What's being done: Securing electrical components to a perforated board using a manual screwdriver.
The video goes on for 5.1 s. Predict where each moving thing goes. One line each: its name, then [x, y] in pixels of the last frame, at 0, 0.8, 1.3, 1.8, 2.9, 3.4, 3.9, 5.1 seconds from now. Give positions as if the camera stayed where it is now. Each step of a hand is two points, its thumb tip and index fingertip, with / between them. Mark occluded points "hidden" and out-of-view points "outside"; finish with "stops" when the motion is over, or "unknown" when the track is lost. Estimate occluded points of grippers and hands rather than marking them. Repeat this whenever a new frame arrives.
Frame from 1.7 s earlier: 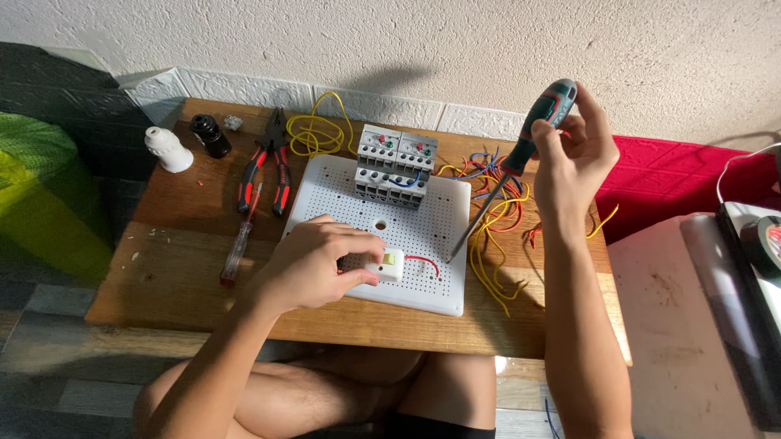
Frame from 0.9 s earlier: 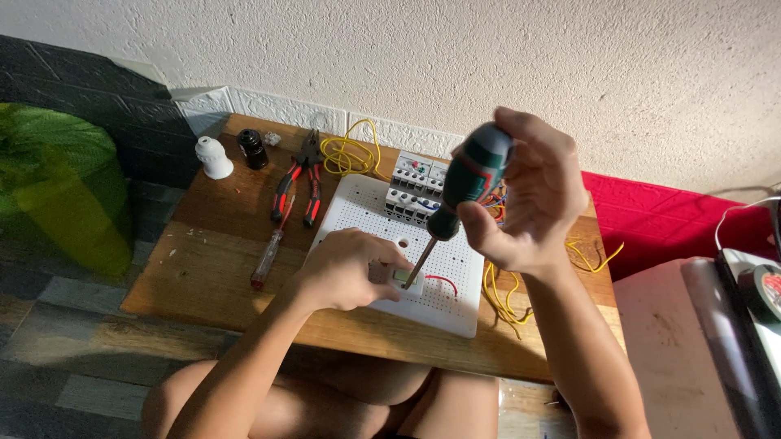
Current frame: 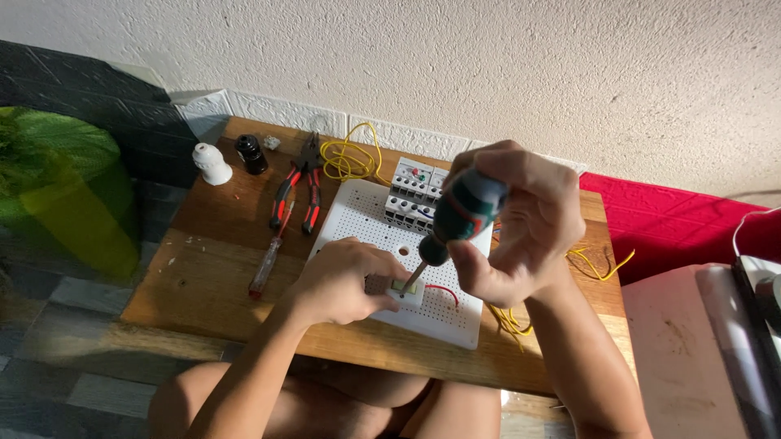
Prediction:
green-handled screwdriver: [447, 229] [456, 230] [455, 230] [460, 230] [458, 213] [453, 212] [458, 222] [485, 225]
right hand: [462, 244]/[492, 172] [468, 240]/[490, 163] [467, 241]/[490, 164] [470, 240]/[500, 164] [432, 203]/[496, 139] [443, 230]/[490, 149] [486, 217]/[476, 147] [525, 218]/[527, 147]

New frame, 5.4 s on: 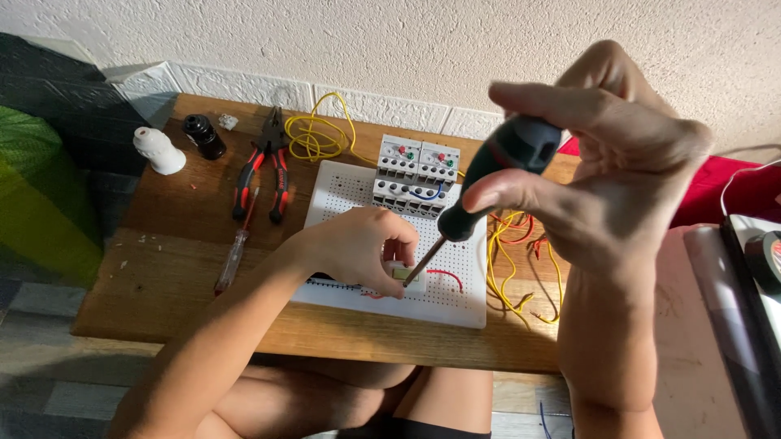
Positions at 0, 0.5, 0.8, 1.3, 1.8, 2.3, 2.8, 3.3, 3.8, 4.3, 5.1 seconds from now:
green-handled screwdriver: [476, 201] [477, 226] [479, 216] [474, 211] [470, 219] [466, 210] [463, 228] [452, 207] [451, 206] [449, 207] [448, 197]
left hand: [395, 294]/[392, 273] [392, 287]/[393, 277] [373, 287]/[395, 278] [374, 284]/[389, 291] [370, 276]/[390, 284] [372, 285]/[390, 280] [373, 273]/[394, 283] [373, 282]/[392, 283] stops
right hand: [478, 204]/[515, 94] [537, 231]/[517, 145] [532, 206]/[514, 116] [506, 217]/[503, 107] [533, 192]/[484, 115] [432, 198]/[489, 108] [532, 216]/[493, 154] [468, 181]/[459, 111] [473, 194]/[471, 118] [470, 181]/[450, 116] [461, 162]/[451, 95]

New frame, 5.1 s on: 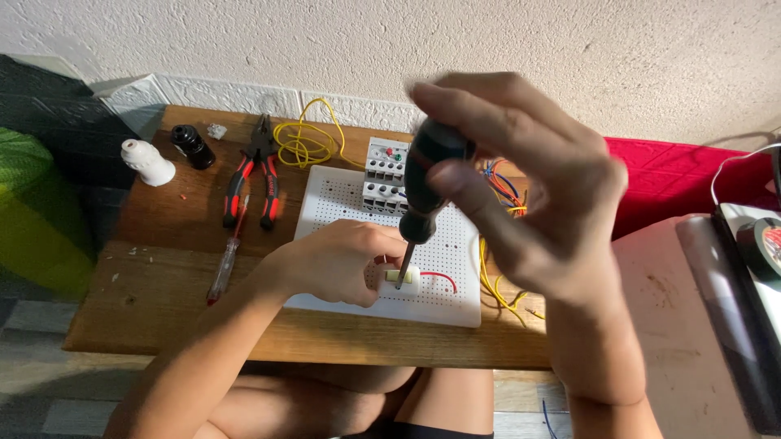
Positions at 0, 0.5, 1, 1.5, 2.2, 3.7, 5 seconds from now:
green-handled screwdriver: [426, 195] [446, 201] [437, 216] [460, 223] [442, 215] [450, 224] [453, 208]
right hand: [436, 160]/[425, 94] [424, 157]/[469, 105] [490, 180]/[447, 130] [425, 143]/[485, 127] [441, 187]/[469, 120] [507, 201]/[460, 130] [407, 171]/[480, 113]

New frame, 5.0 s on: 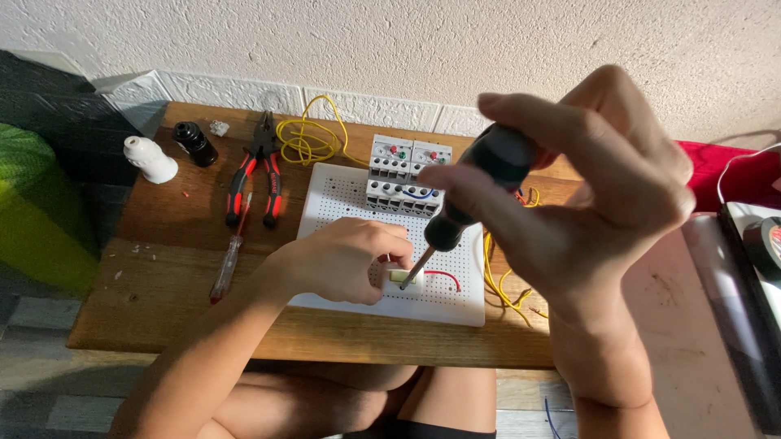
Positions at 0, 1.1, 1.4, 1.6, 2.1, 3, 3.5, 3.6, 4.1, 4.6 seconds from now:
green-handled screwdriver: [460, 207] [460, 186] [458, 190] [456, 192] [466, 191] [460, 191] [466, 191] [460, 187] [464, 189] [455, 176]
left hand: [369, 281]/[389, 279] [370, 285]/[378, 275] [370, 288]/[382, 275] [370, 287]/[380, 274] [375, 289]/[380, 275] [381, 292]/[375, 275] stops
right hand: [413, 169]/[489, 110] [466, 158]/[491, 83] [442, 181]/[482, 88] [463, 196]/[477, 89] [441, 175]/[491, 84] [515, 153]/[471, 101] [450, 167]/[489, 87] [502, 143]/[469, 86] [431, 138]/[494, 86] [484, 123]/[476, 59]

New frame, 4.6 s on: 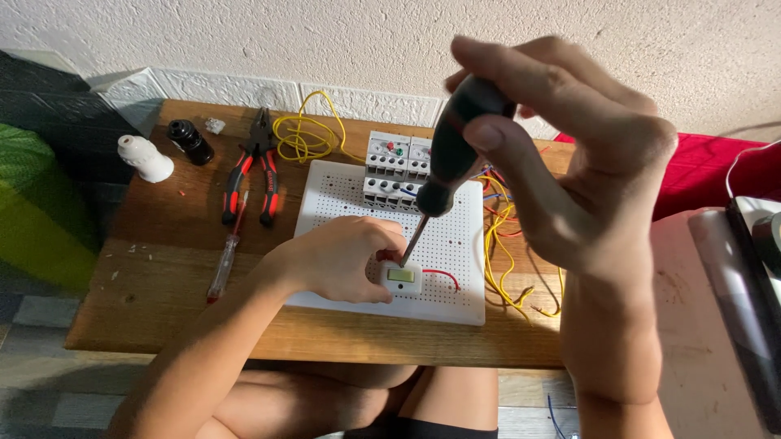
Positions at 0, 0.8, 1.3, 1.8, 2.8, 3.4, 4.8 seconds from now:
left hand: [381, 292]/[369, 275] [381, 292]/[370, 276] [384, 294]/[385, 276] [382, 294]/[383, 275] [380, 295]/[370, 275] [382, 296]/[375, 275] [383, 292]/[384, 278]
right hand: [474, 116]/[466, 48] [460, 124]/[472, 54] [470, 149]/[427, 63] [412, 127]/[482, 58] [459, 142]/[445, 70] [438, 123]/[483, 69] [482, 157]/[475, 77]

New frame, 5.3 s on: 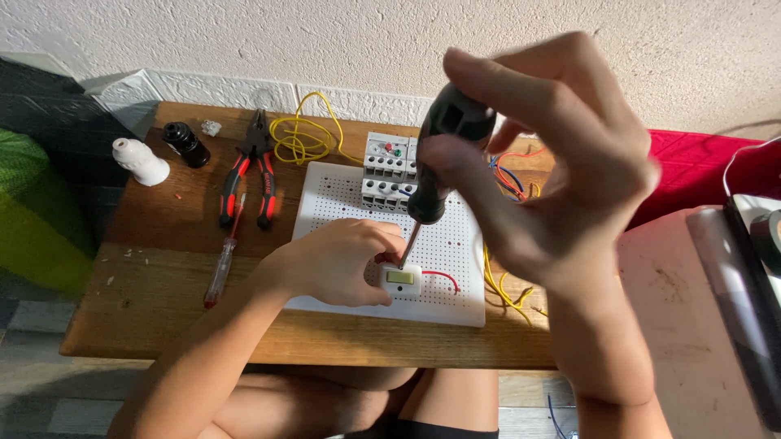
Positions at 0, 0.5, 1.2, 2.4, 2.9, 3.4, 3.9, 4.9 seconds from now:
green-handled screwdriver: [437, 177] [449, 178] [447, 169] [406, 175] [391, 183] [323, 204] [343, 190] [399, 149]
left hand: [382, 297]/[371, 277] [380, 294]/[369, 277] [382, 295]/[375, 281] [374, 240]/[382, 218] [375, 243]/[375, 237] [287, 259]/[284, 28] [327, 182]/[342, 99] [456, 168]/[456, 117]
right hand: [427, 131]/[455, 70] [453, 127]/[479, 78] [458, 119]/[478, 58] [409, 170]/[454, 43] [391, 184]/[430, 59] [337, 227]/[312, 110] [356, 224]/[384, 113] [385, 256]/[378, 252]

